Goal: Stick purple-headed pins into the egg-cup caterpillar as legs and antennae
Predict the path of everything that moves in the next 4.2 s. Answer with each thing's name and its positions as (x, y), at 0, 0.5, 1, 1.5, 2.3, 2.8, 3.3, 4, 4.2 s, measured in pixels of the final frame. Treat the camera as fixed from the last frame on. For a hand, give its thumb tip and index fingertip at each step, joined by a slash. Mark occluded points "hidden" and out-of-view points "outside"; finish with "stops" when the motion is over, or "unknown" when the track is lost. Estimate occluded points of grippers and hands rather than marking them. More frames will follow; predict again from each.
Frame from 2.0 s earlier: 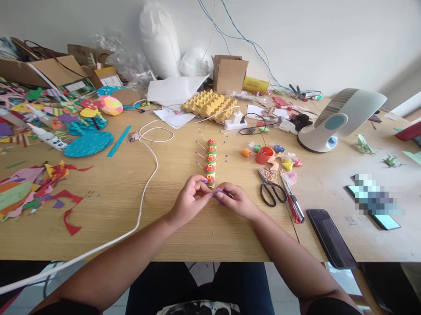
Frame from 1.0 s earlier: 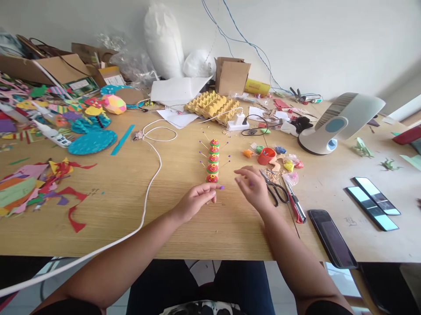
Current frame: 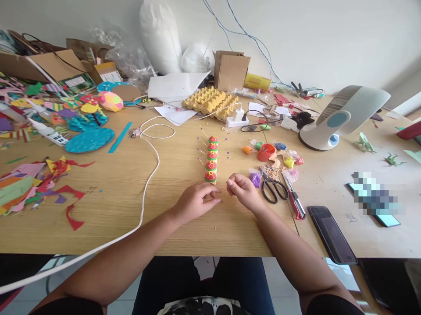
left hand: (219, 199)/(219, 194) (213, 200)/(212, 202) (218, 197)/(219, 192) (217, 196)/(221, 193) (214, 195)/(217, 195) (212, 191)/(216, 190) (215, 192)/(216, 192) (216, 194)/(215, 195) (214, 195)/(215, 196)
right hand: (227, 180)/(231, 190) (228, 177)/(232, 186) (223, 185)/(228, 190) (218, 192)/(223, 204) (217, 193)/(219, 197) (226, 179)/(228, 189) (222, 187)/(227, 188) (224, 184)/(229, 184) (224, 182)/(229, 184)

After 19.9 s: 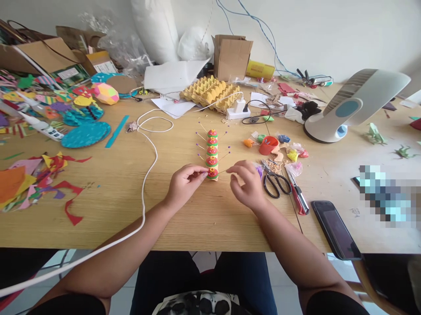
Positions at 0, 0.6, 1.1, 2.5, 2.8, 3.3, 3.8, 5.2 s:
purple-headed toothpick pin: hidden hidden (210, 194) (213, 178) (214, 178) (213, 182) (213, 180) (199, 170)
left hand: (206, 173)/(208, 171) (210, 177)/(208, 178) (203, 169)/(207, 166) (206, 173)/(208, 177) (207, 174)/(211, 175) (209, 178)/(210, 180) (207, 176)/(210, 176) (197, 166)/(194, 168)
right hand: (233, 176)/(227, 174) (215, 192)/(217, 193) (215, 194)/(207, 195) (216, 183)/(211, 183) (217, 181)/(215, 184) (215, 184)/(212, 189) (216, 183)/(213, 188) (225, 176)/(226, 172)

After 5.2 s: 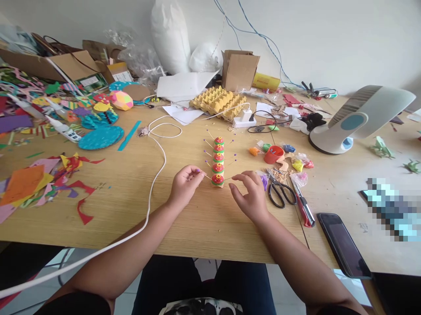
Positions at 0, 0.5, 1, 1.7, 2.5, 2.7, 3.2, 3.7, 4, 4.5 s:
right hand: (231, 184)/(232, 179) (223, 186)/(222, 172) (220, 183)/(219, 174) (219, 181)/(219, 177) stops

